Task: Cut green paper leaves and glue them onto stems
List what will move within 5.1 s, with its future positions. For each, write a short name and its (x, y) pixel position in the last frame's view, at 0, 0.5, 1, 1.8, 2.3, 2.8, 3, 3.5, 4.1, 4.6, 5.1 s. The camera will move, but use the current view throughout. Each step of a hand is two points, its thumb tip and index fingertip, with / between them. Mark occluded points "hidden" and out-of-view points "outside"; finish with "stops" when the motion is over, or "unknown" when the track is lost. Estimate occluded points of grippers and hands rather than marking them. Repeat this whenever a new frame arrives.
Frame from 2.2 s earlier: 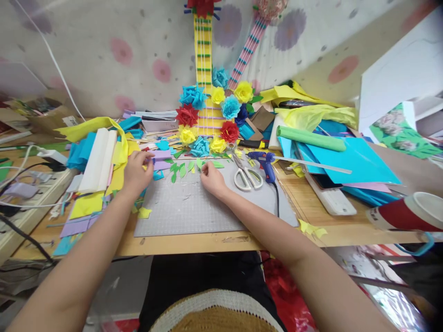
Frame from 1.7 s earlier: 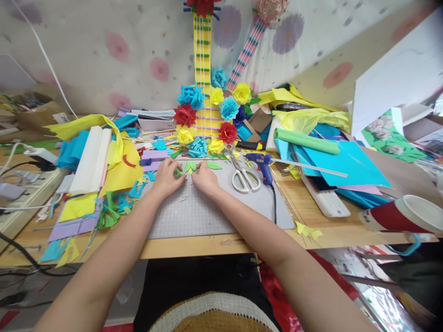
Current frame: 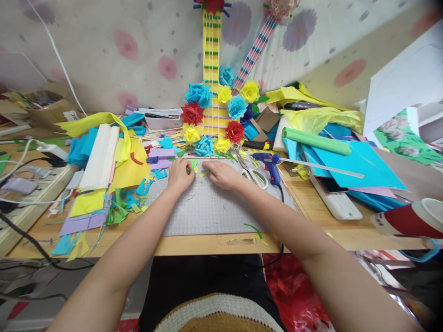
green paper leaf: (221, 165) (221, 165) (221, 165) (221, 165) (221, 165) (221, 165) (221, 165) (221, 165) (217, 167) (213, 170) (211, 171)
green and yellow paper scraps: (231, 188) (250, 201) stops
left hand: (191, 170)/(190, 171) (190, 170)/(191, 170) (192, 171)/(190, 170) (196, 169)/(191, 166) (194, 168)/(190, 167) (197, 170)/(193, 167) (199, 180)/(194, 172) (186, 161)/(188, 164) (160, 154)/(165, 155) (169, 156)/(173, 158) (185, 158)/(183, 164)
right hand: (213, 175)/(202, 167) (236, 180)/(232, 188) (208, 180)/(196, 174) (216, 180)/(204, 177) (210, 182)/(200, 177) (226, 182)/(213, 181) (225, 190)/(213, 189) (232, 167)/(227, 167) (224, 167)/(223, 170) (217, 169)/(216, 166) (208, 176)/(212, 162)

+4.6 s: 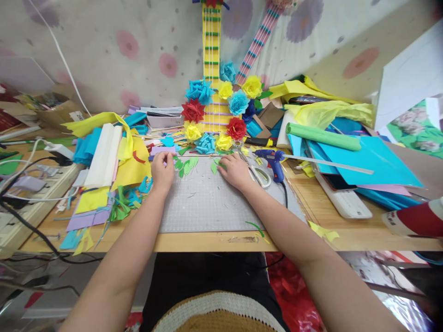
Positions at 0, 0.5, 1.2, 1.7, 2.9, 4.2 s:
blue hot glue gun: (274, 160) (274, 160) (274, 160) (274, 160) (272, 152) (230, 167)
green paper leaf: (214, 168) (212, 169) (212, 175) (213, 175) (198, 166) (199, 166)
left hand: (170, 154)/(174, 156) (186, 155)/(184, 162) (201, 170)/(203, 168) (213, 174)/(210, 174) (203, 165)/(196, 162) (204, 164)/(194, 161)
right hand: (218, 167)/(218, 164) (210, 174)/(213, 160) (210, 180)/(216, 170) (211, 178)/(218, 169) (261, 157)/(267, 162) (221, 172)/(222, 169)

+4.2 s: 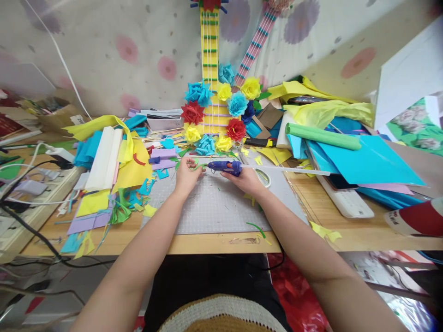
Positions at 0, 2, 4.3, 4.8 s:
blue hot glue gun: (230, 168) (269, 156) stops
green paper leaf: (199, 167) (184, 159) (175, 157) (169, 156)
left hand: (204, 166)/(194, 162) (187, 159)/(176, 155) (176, 157)/(168, 154) (171, 156)/(163, 153)
right hand: (221, 173)/(223, 170) (260, 167)/(271, 167) (213, 168)/(215, 165) (211, 172)/(210, 167)

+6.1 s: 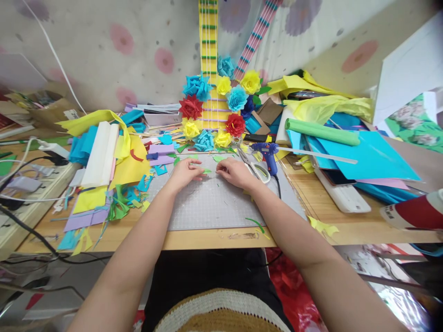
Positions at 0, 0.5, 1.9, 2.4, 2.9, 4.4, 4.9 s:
green paper leaf: (207, 172) (207, 172) (207, 172) (208, 165) (204, 168) (202, 164) (201, 165)
left hand: (207, 170)/(202, 164) (208, 170)/(202, 164) (208, 168)/(206, 168) (197, 159)/(193, 159) (200, 162)/(195, 160) (201, 164)/(199, 162) (200, 180)/(200, 183)
right hand: (218, 172)/(217, 172) (218, 172)/(217, 172) (216, 174)/(215, 175) (217, 171)/(216, 171) (212, 175)/(211, 174) (225, 165)/(222, 160) (253, 171)/(258, 169)

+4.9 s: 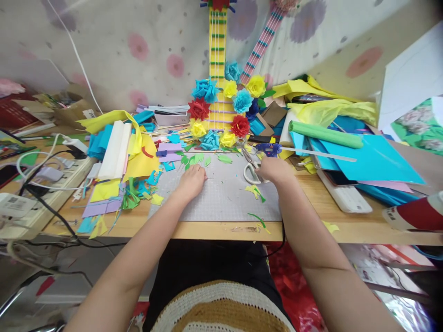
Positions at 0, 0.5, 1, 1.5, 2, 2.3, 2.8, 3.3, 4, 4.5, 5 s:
white-handled scissors: (251, 169) (249, 167) (241, 168) (222, 176) (222, 175) (222, 175) (224, 172) (245, 161) (255, 166) stops
left hand: (206, 177)/(205, 179) (208, 169)/(209, 165) (208, 165)/(207, 166) (210, 170)/(208, 169) (213, 170)/(208, 171) (213, 172)/(209, 172) (214, 168)/(210, 170) (207, 170)/(209, 168) (210, 174)/(213, 171) (211, 174)/(211, 168) (197, 166)/(200, 160)
right hand: (256, 170)/(261, 168) (248, 171)/(258, 168) (237, 172)/(240, 163) (218, 183)/(220, 168) (217, 182)/(221, 173) (220, 180)/(221, 174) (222, 177)/(224, 170) (243, 163)/(252, 161) (235, 161)/(236, 162) (231, 162)/(232, 164) (225, 160)/(226, 164)

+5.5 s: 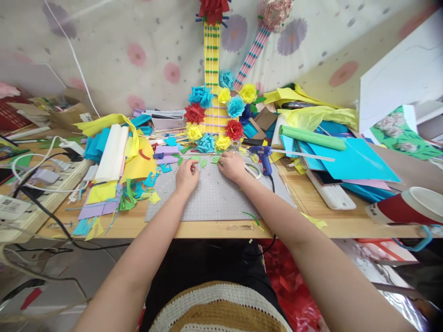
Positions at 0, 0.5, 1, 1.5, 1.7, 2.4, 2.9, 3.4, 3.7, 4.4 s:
blue hot glue gun: (264, 155) (264, 155) (264, 155) (264, 155) (264, 155) (264, 153) (239, 161) (232, 165) stops
left hand: (195, 169)/(198, 164) (196, 169)/(200, 164) (204, 170)/(207, 158) (207, 170)/(208, 168) (208, 169)/(207, 169) (205, 166)/(202, 166) (204, 166)/(197, 166) stops
right hand: (219, 162)/(219, 164) (219, 165)/(219, 164) (212, 167)/(210, 168) (211, 169)/(211, 172) (217, 165)/(216, 169) (256, 158)/(261, 160) (233, 167)/(234, 168) (226, 171)/(227, 166) stops

